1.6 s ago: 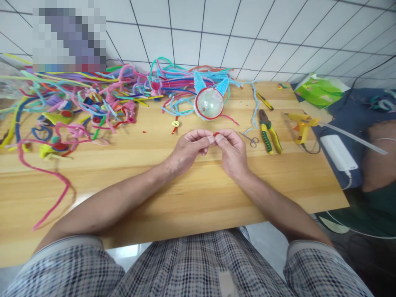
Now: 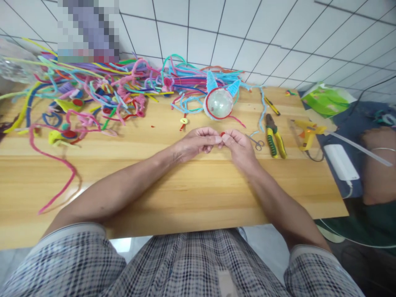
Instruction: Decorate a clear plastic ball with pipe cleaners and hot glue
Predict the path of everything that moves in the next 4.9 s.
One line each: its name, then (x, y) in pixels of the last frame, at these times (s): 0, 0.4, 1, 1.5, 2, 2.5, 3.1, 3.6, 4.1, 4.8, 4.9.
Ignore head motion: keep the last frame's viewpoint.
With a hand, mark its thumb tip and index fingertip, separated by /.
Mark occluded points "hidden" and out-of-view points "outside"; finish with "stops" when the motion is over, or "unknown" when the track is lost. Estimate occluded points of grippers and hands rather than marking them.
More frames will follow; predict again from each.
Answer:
left hand: (226, 141)/(218, 141) (225, 170)/(222, 171) (222, 177)/(220, 182) (222, 174)/(219, 179) (225, 173)/(222, 177) (224, 172)/(222, 176) (224, 172)/(222, 176) (224, 172)/(222, 175) (225, 172)/(223, 175) (222, 167)/(220, 171) (223, 167)/(219, 171)
right hand: (222, 134)/(220, 141) (222, 138)/(222, 140) (225, 140)/(225, 141) (224, 140)/(227, 138) (223, 138)/(225, 137) (227, 140)/(227, 141) (223, 137)/(225, 136) (224, 139)/(227, 137) unknown

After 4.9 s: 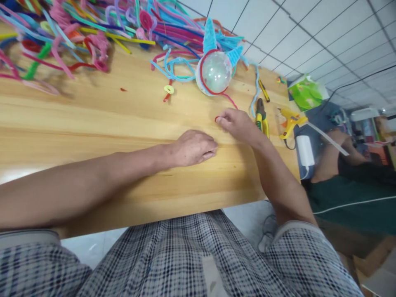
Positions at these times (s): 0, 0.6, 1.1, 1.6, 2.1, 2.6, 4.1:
small red pipe cleaner piece: (217, 119) (220, 128) (219, 130) (219, 130) (221, 130) (220, 131) (233, 118)
left hand: (212, 151)/(208, 155) (218, 132)/(218, 124) (226, 135)/(220, 133) (226, 134)/(220, 131) (226, 130)/(221, 132) (227, 129)/(218, 132) (208, 137)/(210, 121)
right hand: (218, 120)/(219, 125) (216, 128)/(221, 133) (215, 130)/(219, 136) (217, 131)/(218, 135) (216, 131)/(218, 135) (215, 133)/(219, 138) (229, 115)/(233, 121)

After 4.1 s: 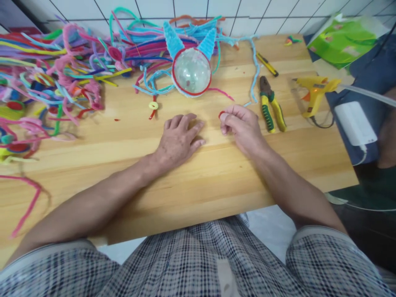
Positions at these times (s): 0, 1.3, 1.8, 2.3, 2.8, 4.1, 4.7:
small red pipe cleaner piece: (222, 114) (216, 119) (216, 119) (216, 118) (207, 133) stops
left hand: (204, 139)/(203, 122) (206, 141)/(204, 130) (207, 142)/(205, 122) (197, 125)/(191, 130) (208, 137)/(209, 134) (209, 137)/(208, 132) (208, 135)/(204, 128)
right hand: (216, 112)/(223, 118) (213, 120)/(217, 124) (212, 121)/(216, 125) (212, 120)/(217, 124) (201, 136)/(209, 138) (203, 130)/(210, 134) (202, 130)/(210, 134)

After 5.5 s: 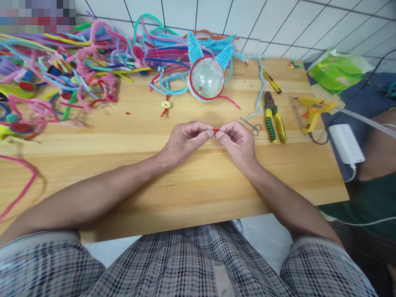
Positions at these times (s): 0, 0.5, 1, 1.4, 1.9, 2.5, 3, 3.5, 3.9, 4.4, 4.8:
small red pipe cleaner piece: (216, 131) (213, 129) (206, 121) (197, 112) (187, 103) (163, 54) (227, 167) (233, 181) (234, 182) (234, 181) (218, 144)
yellow hot glue gun: (316, 106) (316, 106) (316, 106) (317, 107) (227, 126) (219, 123) (229, 121) (192, 121) (188, 122) (189, 120) (253, 120)
left hand: (218, 133)/(214, 137) (212, 128)/(209, 135) (208, 117)/(203, 125) (200, 106)/(196, 117) (188, 96)/(186, 107) (155, 49)/(158, 66) (225, 168)/(227, 174) (230, 180)/(228, 182) (230, 180)/(228, 181) (230, 178)/(230, 181) (212, 144)/(213, 149)
right hand: (212, 131)/(219, 137) (211, 132)/(217, 138) (305, 124)/(326, 125) (303, 111)/(311, 114) (239, 136)/(242, 136) (237, 132)/(244, 137) (237, 132)/(239, 134) (207, 129)/(214, 133) (205, 129)/(214, 132) (209, 127)/(218, 131) (246, 127)/(254, 129)

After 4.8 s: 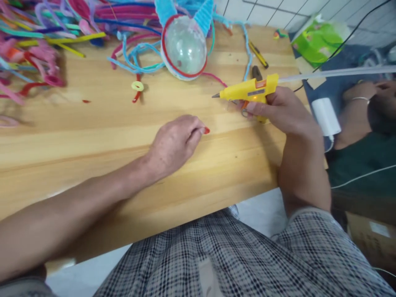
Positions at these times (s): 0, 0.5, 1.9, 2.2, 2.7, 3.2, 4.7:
small red pipe cleaner piece: (207, 130) (200, 126) (207, 123) (225, 116) (238, 105) (236, 104) (230, 110)
yellow hot glue gun: (252, 90) (258, 104) (256, 82) (247, 81) (260, 74) (259, 76) (252, 85)
left hand: (201, 131)/(202, 137) (197, 125)/(197, 130) (206, 123)/(203, 130) (229, 116)/(218, 123) (243, 103)/(234, 109) (246, 105)/(231, 107) (230, 111)/(226, 112)
right hand: (237, 106)/(244, 109) (250, 121)/(246, 120) (241, 97)/(236, 98) (226, 107)/(226, 95) (241, 99)/(240, 85) (238, 98)/(234, 89) (230, 105)/(229, 97)

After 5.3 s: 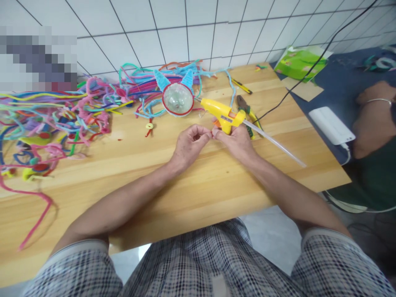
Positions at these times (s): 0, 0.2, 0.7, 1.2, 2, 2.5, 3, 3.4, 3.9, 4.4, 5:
small red pipe cleaner piece: (212, 134) (212, 134) (188, 136) stops
yellow hot glue gun: (225, 113) (224, 113) (226, 113) (215, 126) (211, 129) (211, 128) stops
left hand: (214, 134)/(208, 137) (213, 135)/(208, 137) (191, 136)/(185, 139) (187, 135)/(184, 138) stops
right hand: (211, 131)/(211, 122) (211, 130)/(210, 123) (215, 129)/(214, 125) (208, 141)/(209, 141) (205, 142)/(210, 145) stops

